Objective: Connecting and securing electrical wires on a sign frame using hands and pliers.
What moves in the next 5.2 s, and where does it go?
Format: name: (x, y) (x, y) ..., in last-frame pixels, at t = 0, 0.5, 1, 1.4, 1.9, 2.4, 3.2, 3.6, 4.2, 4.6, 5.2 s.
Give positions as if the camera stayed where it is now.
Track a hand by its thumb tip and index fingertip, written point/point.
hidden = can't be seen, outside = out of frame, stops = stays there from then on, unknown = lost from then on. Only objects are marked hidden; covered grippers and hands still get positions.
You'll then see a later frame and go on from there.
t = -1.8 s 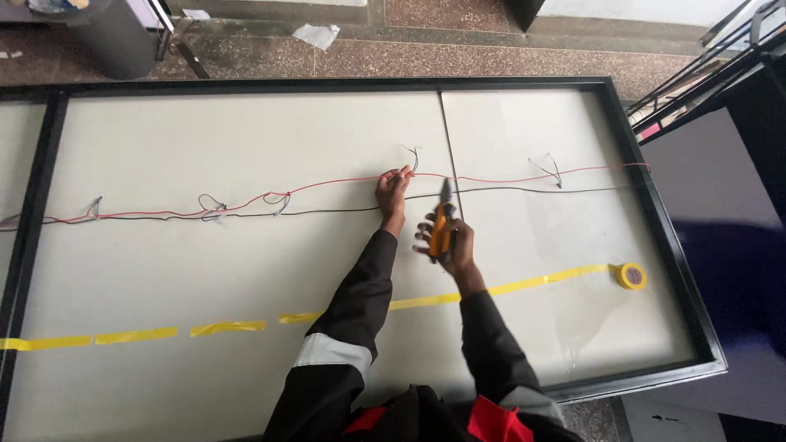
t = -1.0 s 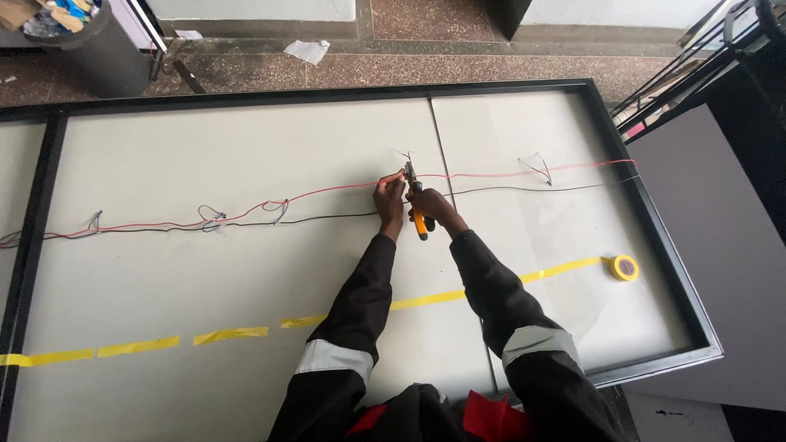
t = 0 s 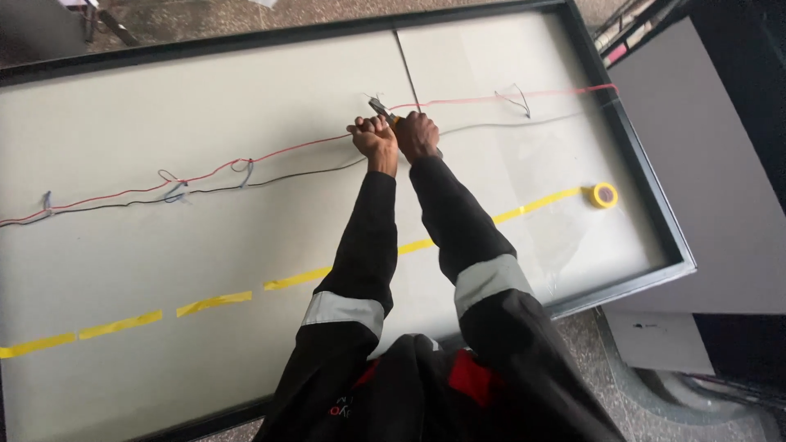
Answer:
orange-handled pliers: (392, 120) (413, 127) (417, 160) (396, 152) (401, 156) (398, 146) (406, 133) (389, 139) (434, 155) (440, 145) (440, 145)
long red wire: (341, 136) (337, 134) (345, 126) (332, 124) (331, 126) (334, 132) (337, 143) (329, 150) (332, 134) (332, 132) (326, 127)
long black wire: (345, 166) (345, 166) (345, 166) (326, 156) (328, 153) (332, 150) (337, 152) (329, 154) (332, 138) (332, 134) (326, 131)
left hand: (344, 129)/(361, 126) (352, 115)/(369, 117) (377, 136)/(374, 126) (368, 135)/(356, 115) (373, 133)/(359, 115) (372, 131)/(369, 127) (336, 147)/(357, 144) (334, 145)/(352, 146) (374, 120)/(362, 123) (368, 111)/(372, 118) (367, 105)/(368, 109)
right hand: (400, 124)/(410, 124) (411, 142)/(423, 140) (407, 174)/(412, 164) (382, 147)/(384, 148) (389, 151)/(393, 156) (381, 145)/(385, 146) (395, 134)/(403, 140) (387, 131)/(394, 140) (424, 155)/(444, 153) (389, 138)/(387, 131) (371, 122)/(370, 137)

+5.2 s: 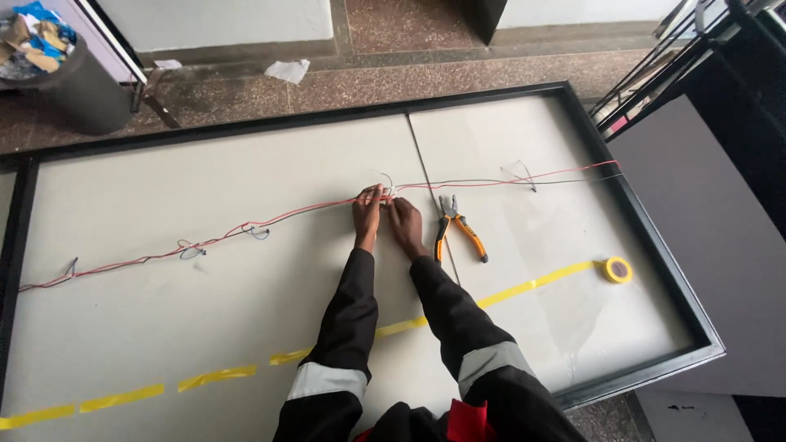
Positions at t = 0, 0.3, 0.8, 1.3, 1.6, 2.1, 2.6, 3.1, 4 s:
long black wire: (345, 204) (341, 211) (340, 219) (348, 224) stops
left hand: (384, 181)/(385, 183) (379, 188)/(385, 212) (383, 189)/(385, 193) (392, 198)/(391, 195) (394, 200)/(394, 203) (395, 200)/(399, 199) (376, 189)/(381, 190) (373, 182)/(379, 205) (405, 191)/(394, 189)
right hand: (387, 197)/(386, 210) (401, 191)/(400, 192) (391, 204)/(388, 203) (405, 195)/(405, 188) (399, 195)/(402, 189) (396, 201)/(397, 205) (393, 196)/(395, 197) (395, 181)/(394, 179) (397, 187)/(399, 181)

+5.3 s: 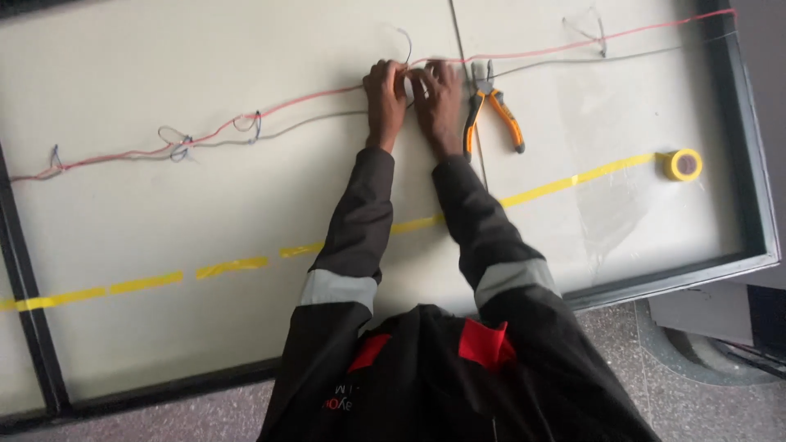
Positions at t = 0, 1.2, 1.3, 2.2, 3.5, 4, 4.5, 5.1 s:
right hand: (414, 73)/(410, 72) (404, 76)/(404, 74) (401, 78)/(405, 77) (413, 79)/(416, 74) (408, 75)/(424, 54) (410, 66)/(410, 67) (418, 67)/(424, 74) (408, 72)/(407, 75)

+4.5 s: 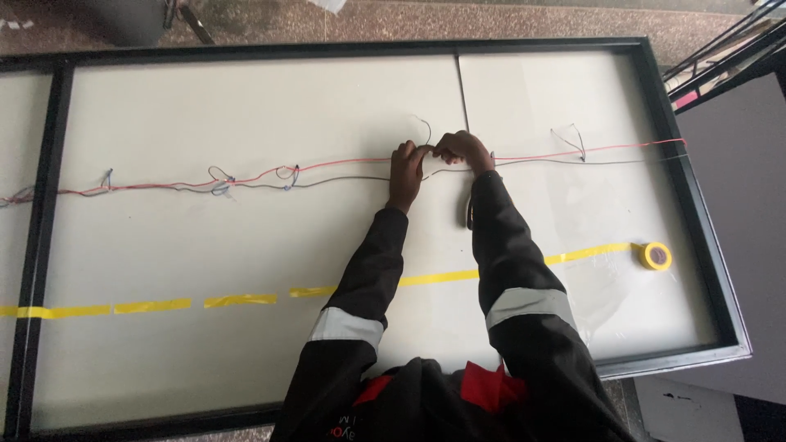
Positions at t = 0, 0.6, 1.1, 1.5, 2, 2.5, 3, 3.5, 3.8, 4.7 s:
right hand: (435, 150)/(439, 156) (429, 152)/(427, 154) (431, 139)/(430, 141) (433, 150)/(437, 155) (434, 150)/(427, 157) (441, 151)/(438, 156) (433, 151)/(435, 154) (434, 145)/(431, 148) (436, 149)/(435, 153) (440, 141)/(436, 156)

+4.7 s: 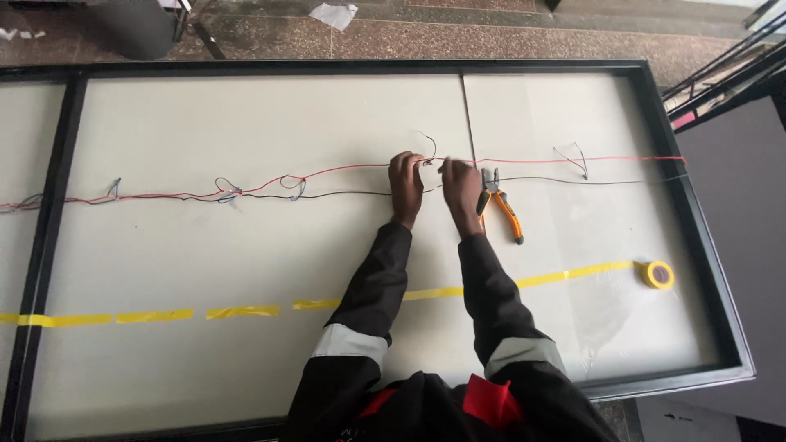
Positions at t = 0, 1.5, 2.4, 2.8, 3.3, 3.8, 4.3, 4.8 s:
long red wire: (379, 165) (387, 178) (390, 175) (387, 179) (389, 176) (386, 177) (387, 168) (386, 169)
small component with thin wire leads: (432, 150) (431, 173) stops
left hand: (421, 161)/(424, 156) (429, 184)/(434, 177) (439, 184)/(441, 180) (432, 186)/(433, 186) (431, 181)/(435, 177) (436, 178)/(438, 181) stops
right hand: (443, 156)/(439, 170) (454, 188)/(446, 189) (446, 181)/(445, 176) (436, 182)/(437, 179) (435, 184)/(434, 186) (447, 189)/(444, 187) (443, 178)/(441, 176) (438, 179)/(439, 176)

